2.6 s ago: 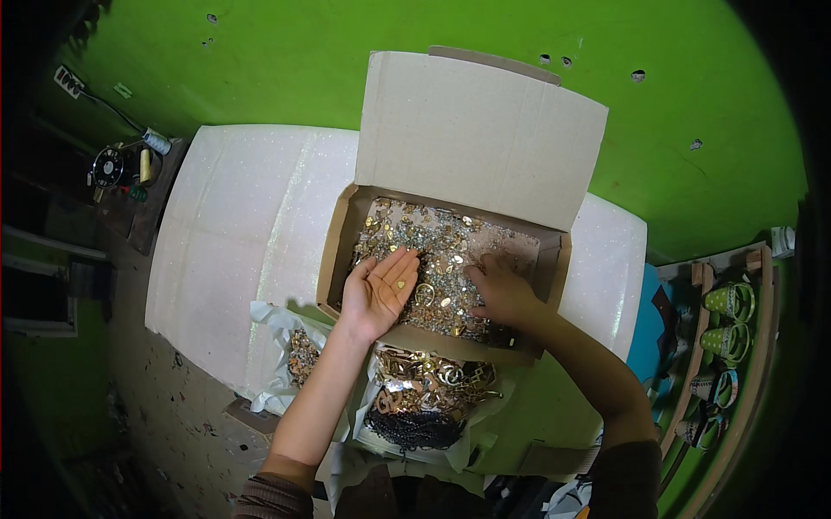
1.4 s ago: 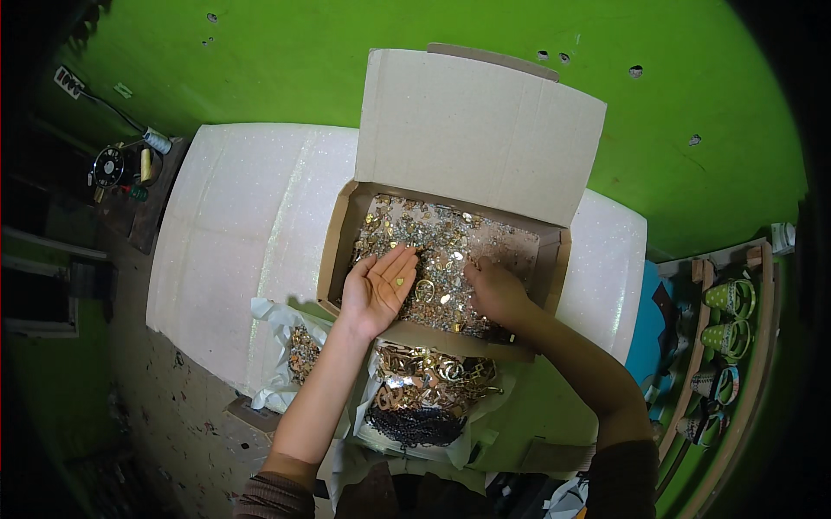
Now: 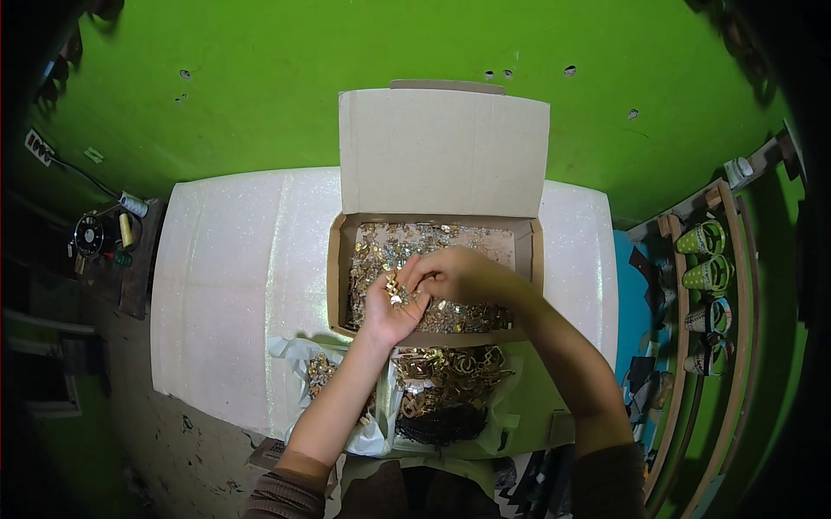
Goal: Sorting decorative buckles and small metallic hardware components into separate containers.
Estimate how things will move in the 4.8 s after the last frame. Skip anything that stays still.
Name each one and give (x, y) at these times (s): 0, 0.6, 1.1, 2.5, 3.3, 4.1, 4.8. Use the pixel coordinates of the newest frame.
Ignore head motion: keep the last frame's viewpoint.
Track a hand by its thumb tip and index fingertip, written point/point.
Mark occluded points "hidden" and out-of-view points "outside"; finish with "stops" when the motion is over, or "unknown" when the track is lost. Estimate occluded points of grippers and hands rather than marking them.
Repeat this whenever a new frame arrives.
left hand: (389, 272)/(414, 260) (401, 265)/(421, 255) (396, 267)/(421, 257) (374, 259)/(393, 251) stops
right hand: (427, 292)/(412, 286) (473, 318)/(475, 283) (473, 303)/(474, 289) (434, 310)/(424, 300) (435, 313)/(416, 305) (433, 307)/(429, 302) (426, 311)/(425, 305)

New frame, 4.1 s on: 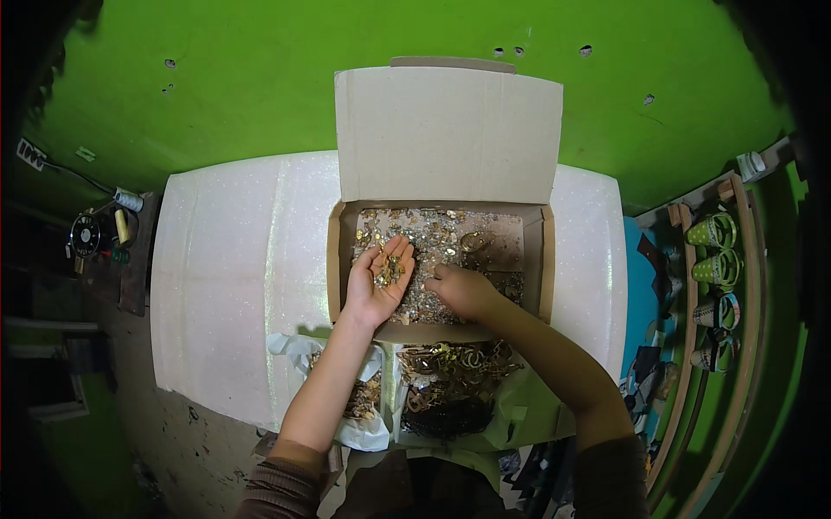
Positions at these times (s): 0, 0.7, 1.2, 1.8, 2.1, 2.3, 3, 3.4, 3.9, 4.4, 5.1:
handful of small gold and silver metal studs: (388, 271) (388, 270) (388, 272) (421, 288) (422, 290) (429, 297) (378, 366) (342, 383) (344, 394) stops
left hand: (376, 246)/(397, 237) (377, 246)/(396, 237) (377, 247)/(397, 237) (412, 259)/(431, 256) (409, 266)/(427, 263) (417, 275)/(435, 264) (362, 344)/(372, 332) (326, 364)/(332, 352) (335, 375)/(351, 370) (341, 370)/(355, 369) (340, 371)/(355, 371)
right hand: (438, 296)/(433, 290) (430, 300)/(429, 293) (443, 291)/(441, 280) (438, 282)/(419, 272) (468, 281)/(447, 263) (490, 295)/(470, 276) (473, 346)/(463, 326) (428, 380)/(417, 359) (368, 398)/(360, 380) (351, 394)/(349, 380) (340, 397)/(345, 388)

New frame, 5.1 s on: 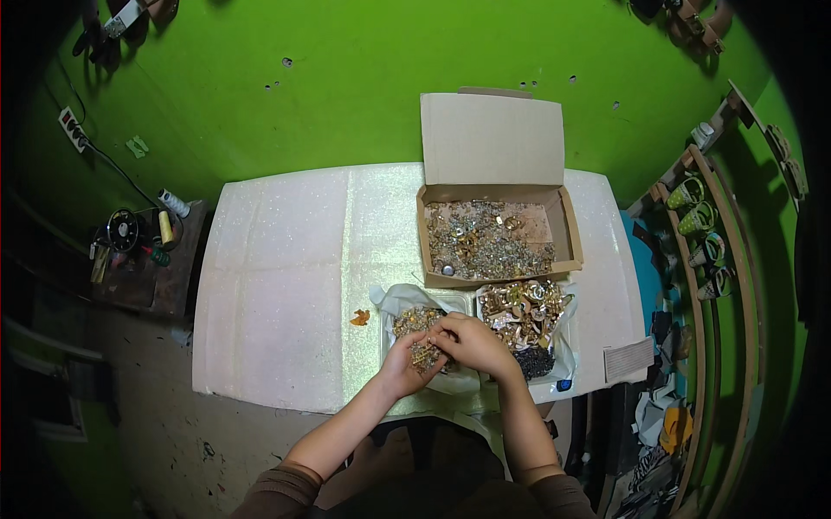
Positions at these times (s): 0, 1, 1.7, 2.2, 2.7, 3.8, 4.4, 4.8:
handful of small gold and silver metal studs: (423, 353) (415, 349) (412, 342) (412, 346) (403, 345) (402, 343) (398, 342) (411, 350)
small gold buckle piece: hidden (474, 325) (506, 324) hidden hidden hidden hidden hidden
left hand: (422, 332)/(435, 331) (413, 330)/(432, 320) (409, 322)/(427, 309) (410, 323)/(431, 310) (397, 326)/(415, 308) (392, 326)/(407, 305) (388, 322)/(405, 304) (402, 328)/(424, 312)
right hand: (436, 339)/(436, 335) (482, 327)/(477, 325) (510, 323)/(508, 325) (493, 330)/(494, 317) (424, 352)/(431, 342) (452, 339)/(448, 339) (445, 345)/(445, 339) (432, 335)/(435, 326)

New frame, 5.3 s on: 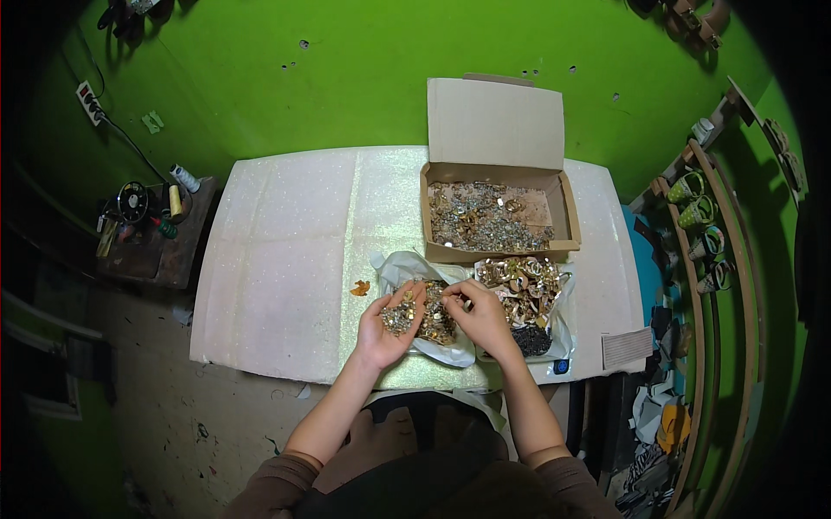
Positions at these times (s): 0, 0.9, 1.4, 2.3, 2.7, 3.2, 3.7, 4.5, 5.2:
handful of small gold and silver metal studs: (397, 317) (411, 327) (396, 317) (402, 321) stops
left hand: (391, 296)/(412, 281) (405, 304)/(427, 294) (389, 295)/(412, 281) (394, 298)/(418, 284) (398, 302)/(422, 290) (400, 302)/(415, 297) (401, 304)/(416, 299) (401, 308)/(425, 298) (396, 304)/(421, 290)
right hand: (447, 300)/(447, 294) (434, 310)/(436, 300) (451, 306)/(458, 303) (434, 312)/(437, 305) (425, 313)/(427, 303) (420, 313)/(418, 305) (425, 316)/(423, 305) (442, 299)/(435, 290) (435, 318)/(434, 307)

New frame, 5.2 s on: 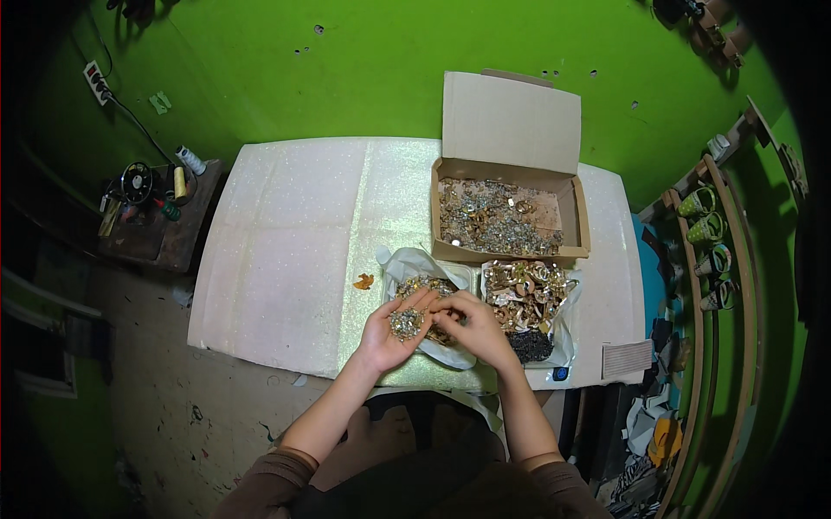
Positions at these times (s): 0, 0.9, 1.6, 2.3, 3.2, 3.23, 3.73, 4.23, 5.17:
right hand: (438, 317)/(439, 307) (430, 325)/(433, 309) (430, 328)/(430, 314) (427, 332)/(429, 317) (433, 321)/(427, 312) (433, 321)/(427, 311) (445, 314)/(439, 303) (444, 317)/(441, 307) (451, 303)/(439, 294)

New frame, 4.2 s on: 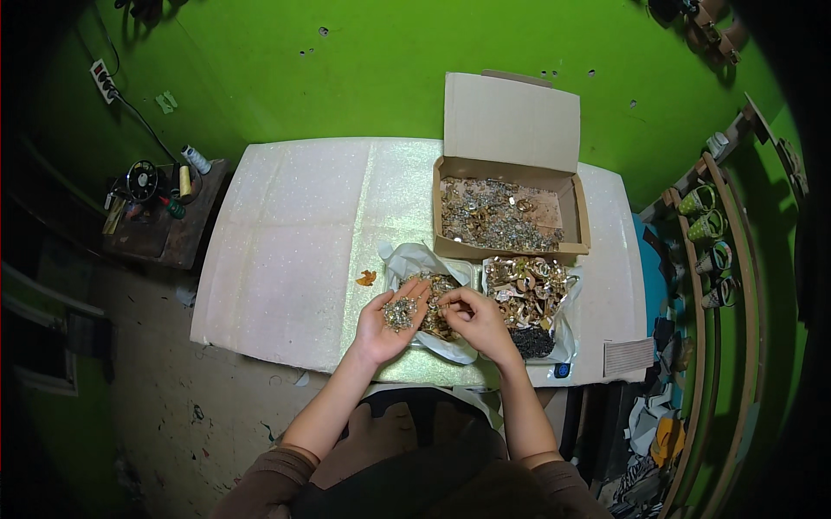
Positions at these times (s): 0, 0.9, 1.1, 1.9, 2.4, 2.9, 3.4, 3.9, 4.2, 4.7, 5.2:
left hand: (392, 292)/(416, 278) (394, 292)/(418, 278) (394, 292)/(418, 278) (396, 293)/(420, 279) (401, 294)/(427, 281) (405, 296)/(433, 284) (396, 290)/(422, 277) (400, 288)/(429, 277) (401, 290)/(431, 278) (403, 293)/(432, 282) (397, 289)/(425, 278)
right hand: (445, 311)/(442, 302) (452, 298)/(440, 289) (451, 300)/(439, 295) (448, 309)/(437, 297) (428, 321)/(425, 306) (409, 334)/(411, 316) (443, 307)/(445, 293) (426, 321)/(428, 312) (423, 321)/(427, 312) (428, 322)/(430, 315) (451, 305)/(449, 302)

